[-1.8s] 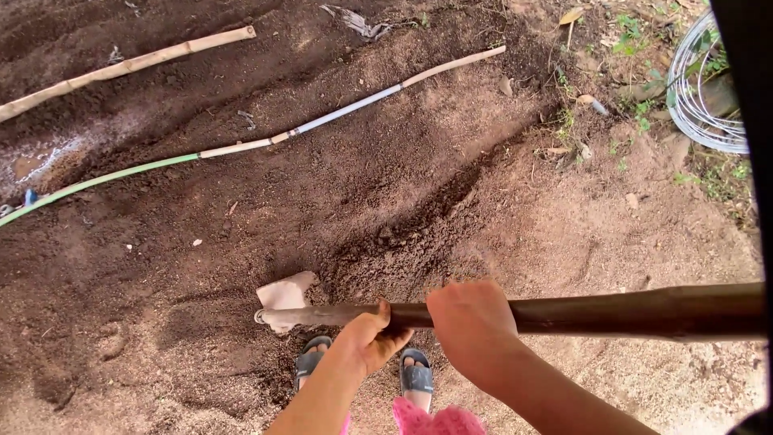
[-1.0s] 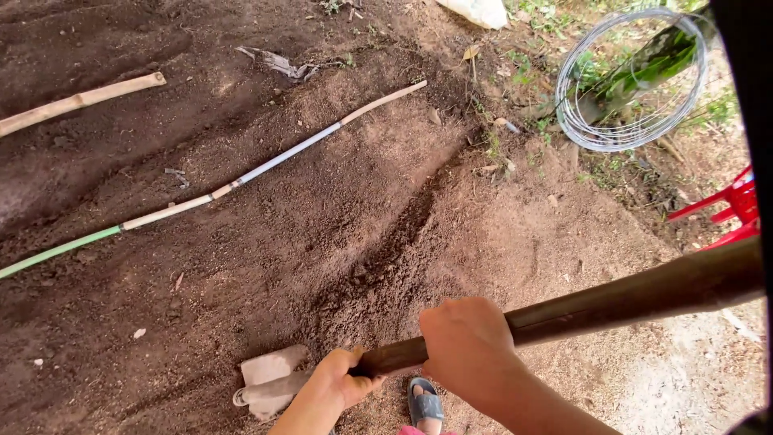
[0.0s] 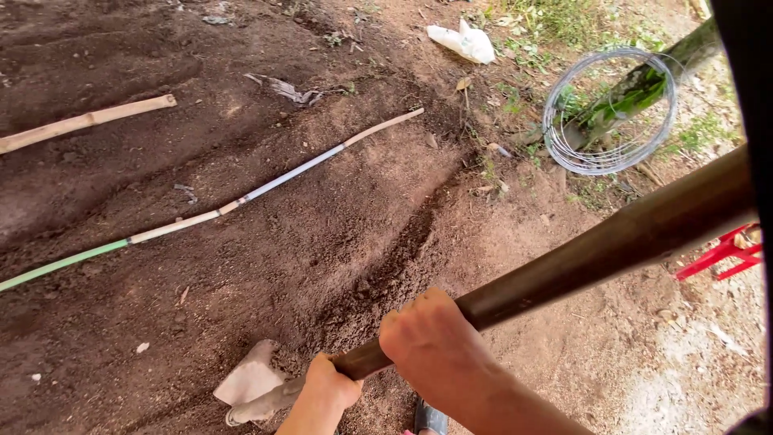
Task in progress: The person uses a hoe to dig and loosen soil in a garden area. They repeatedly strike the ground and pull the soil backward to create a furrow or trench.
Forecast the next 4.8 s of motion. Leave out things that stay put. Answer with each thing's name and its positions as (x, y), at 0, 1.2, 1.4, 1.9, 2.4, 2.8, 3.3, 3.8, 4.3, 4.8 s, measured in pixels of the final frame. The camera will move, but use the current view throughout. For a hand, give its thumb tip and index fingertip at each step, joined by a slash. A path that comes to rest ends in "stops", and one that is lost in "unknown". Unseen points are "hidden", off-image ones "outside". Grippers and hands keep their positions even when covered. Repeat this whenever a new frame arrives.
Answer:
long wooden-handled hoe: (360, 360) (353, 393) (366, 418) outside (407, 419) outside (402, 432) outside (430, 425) outside
left hand: (334, 358)/(334, 365) (306, 385)/(317, 403) (319, 402)/(317, 411) outside (386, 382)/(377, 386) outside (380, 394)/(368, 399) outside (392, 387)/(377, 389) outside
right hand: (397, 340)/(410, 353) (408, 403)/(413, 388) (434, 426)/(438, 417) outside outside outside outside outside outside outside

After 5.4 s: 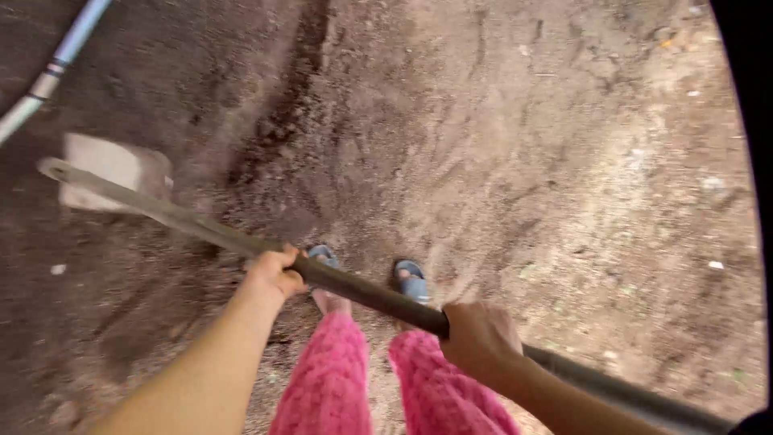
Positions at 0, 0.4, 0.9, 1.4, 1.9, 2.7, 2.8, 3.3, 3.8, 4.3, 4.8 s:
long wooden-handled hoe: (326, 277) (371, 313) (328, 282) (370, 289) (396, 294) (371, 314) (396, 330) (300, 315) (354, 366) (255, 332) (302, 370)
left hand: (291, 250)/(285, 247) (352, 292)/(345, 281) (298, 254)/(295, 246) (341, 255)/(326, 253) (370, 262)/(366, 269) (342, 288)/(337, 288) (366, 298)/(362, 308) (275, 295)/(265, 291) (322, 331)/(322, 335) (212, 305)/(221, 306) (284, 338)/(272, 333)
right hand: (447, 335)/(444, 340) (503, 369)/(502, 375) (452, 341)/(446, 343) (489, 353)/(481, 352) (503, 381)/(500, 382) (486, 382)/(482, 381) (519, 390)/(514, 392) (426, 355)/(427, 358) (473, 394)/(476, 393) (378, 375)/(374, 368) (435, 417)/(434, 419)

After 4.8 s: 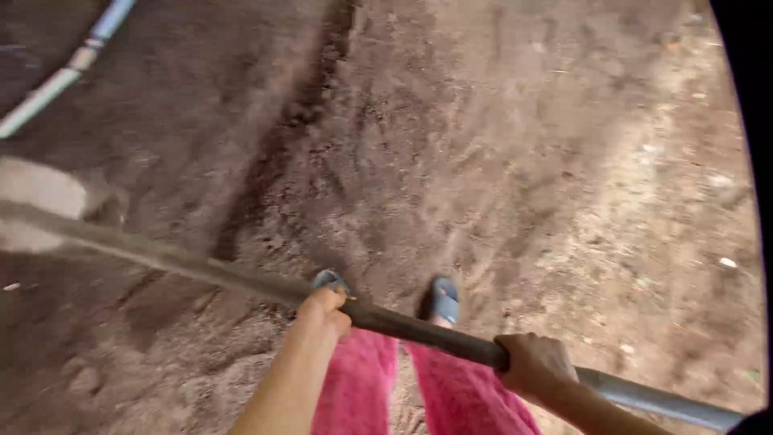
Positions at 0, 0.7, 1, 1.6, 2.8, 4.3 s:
long wooden-handled hoe: (366, 315) (412, 348) (324, 313) (389, 352) (220, 347) outside
left hand: (344, 290)/(334, 284) (391, 317)/(380, 316) (302, 291)/(297, 290) (371, 320)/(365, 327) (189, 311)/(200, 328) (76, 413)/(86, 417)
right hand: (499, 361)/(497, 364) (545, 418)/(541, 420) (446, 372)/(447, 376) (524, 415)/(521, 414) (320, 385)/(314, 380) outside

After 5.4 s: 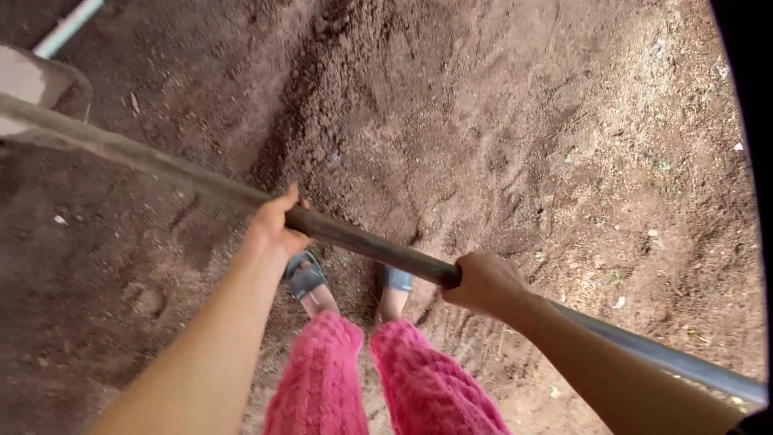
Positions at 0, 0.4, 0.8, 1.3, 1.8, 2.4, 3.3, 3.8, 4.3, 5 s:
long wooden-handled hoe: (329, 230) (422, 316) (328, 283) (416, 314) (325, 229) (422, 291) (448, 272) (423, 254) (399, 277) (362, 263)
left hand: (299, 188)/(297, 201) (402, 278)/(400, 287) (301, 245)/(294, 249) (387, 276)/(388, 279) (294, 194)/(285, 195) (401, 268)/(389, 267) (422, 247)/(409, 248) (377, 221)/(376, 226) (361, 249)/(354, 251) (331, 236)/(333, 245)
right hand: (450, 301)/(455, 298) (552, 391)/(560, 400) (458, 340)/(464, 345) (544, 393)/(544, 399) (463, 307)/(465, 304) (549, 341)/(547, 337) (562, 324)/(559, 327) (527, 308)/(530, 310) (504, 323)/(511, 323) (481, 296)/(475, 288)

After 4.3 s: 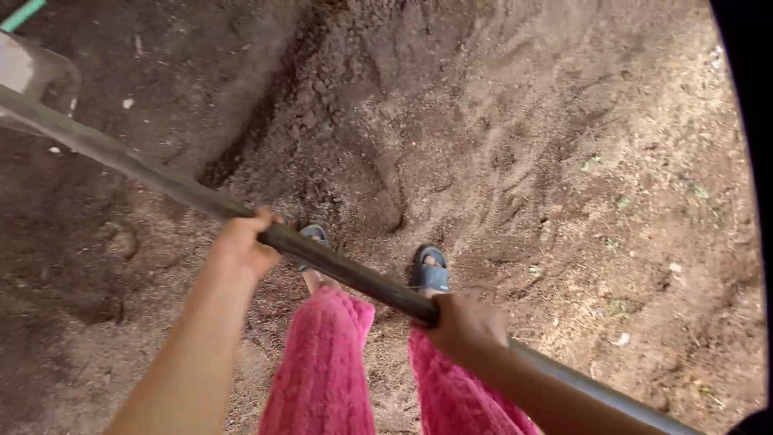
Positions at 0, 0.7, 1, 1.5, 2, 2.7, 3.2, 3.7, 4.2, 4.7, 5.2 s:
long wooden-handled hoe: (302, 249) (237, 219) (126, 199) (109, 246) outside outside outside outside outside (151, 427) (91, 349)
left hand: (272, 212)/(265, 213) (221, 186)/(228, 198) (128, 167)/(135, 175) (109, 224)/(112, 225) outside outside outside outside outside (137, 376)/(133, 383) (55, 296)/(65, 308)
right hand: (412, 323)/(426, 326) (342, 275)/(346, 266) (234, 231)/(247, 231) (146, 228)/(149, 233) outside outside outside outside outside outside (218, 425)/(224, 415)

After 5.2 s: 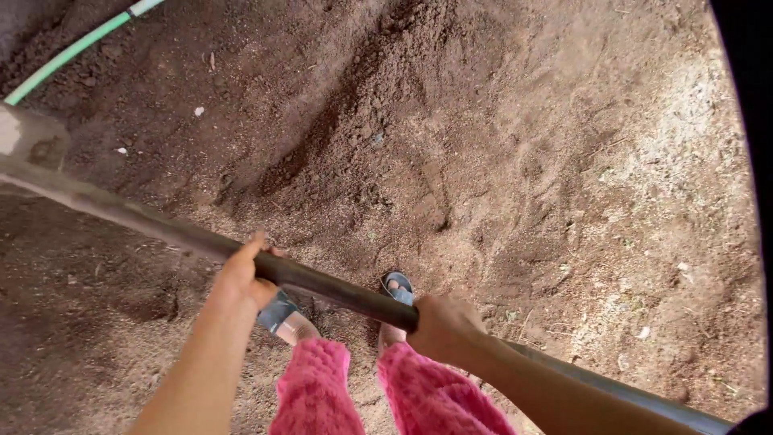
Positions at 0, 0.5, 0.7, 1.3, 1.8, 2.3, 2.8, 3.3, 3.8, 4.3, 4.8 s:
long wooden-handled hoe: (302, 279) (417, 338) (383, 315) (413, 327) (344, 252) (423, 325) (365, 238) (435, 283) (429, 277) (406, 231) (466, 284)
left hand: (267, 235)/(263, 250) (405, 301)/(396, 311) (365, 279)/(357, 283) (387, 295)/(382, 297) (315, 213)/(310, 218) (404, 289)/(386, 280) (332, 211)/(325, 211) (425, 243)/(404, 252) (411, 263)/(403, 253) (411, 204)/(382, 207) (444, 252)/(430, 268)
right hand: (419, 340)/(416, 335) (524, 426)/(523, 419) (472, 389)/(479, 384) (531, 411)/(529, 406) (459, 328)/(458, 332) (552, 416)/(548, 413) (472, 301)/(472, 297) (537, 357)/(534, 358) (536, 349)/(539, 354) (511, 305)/(510, 310) (567, 354)/(565, 363)

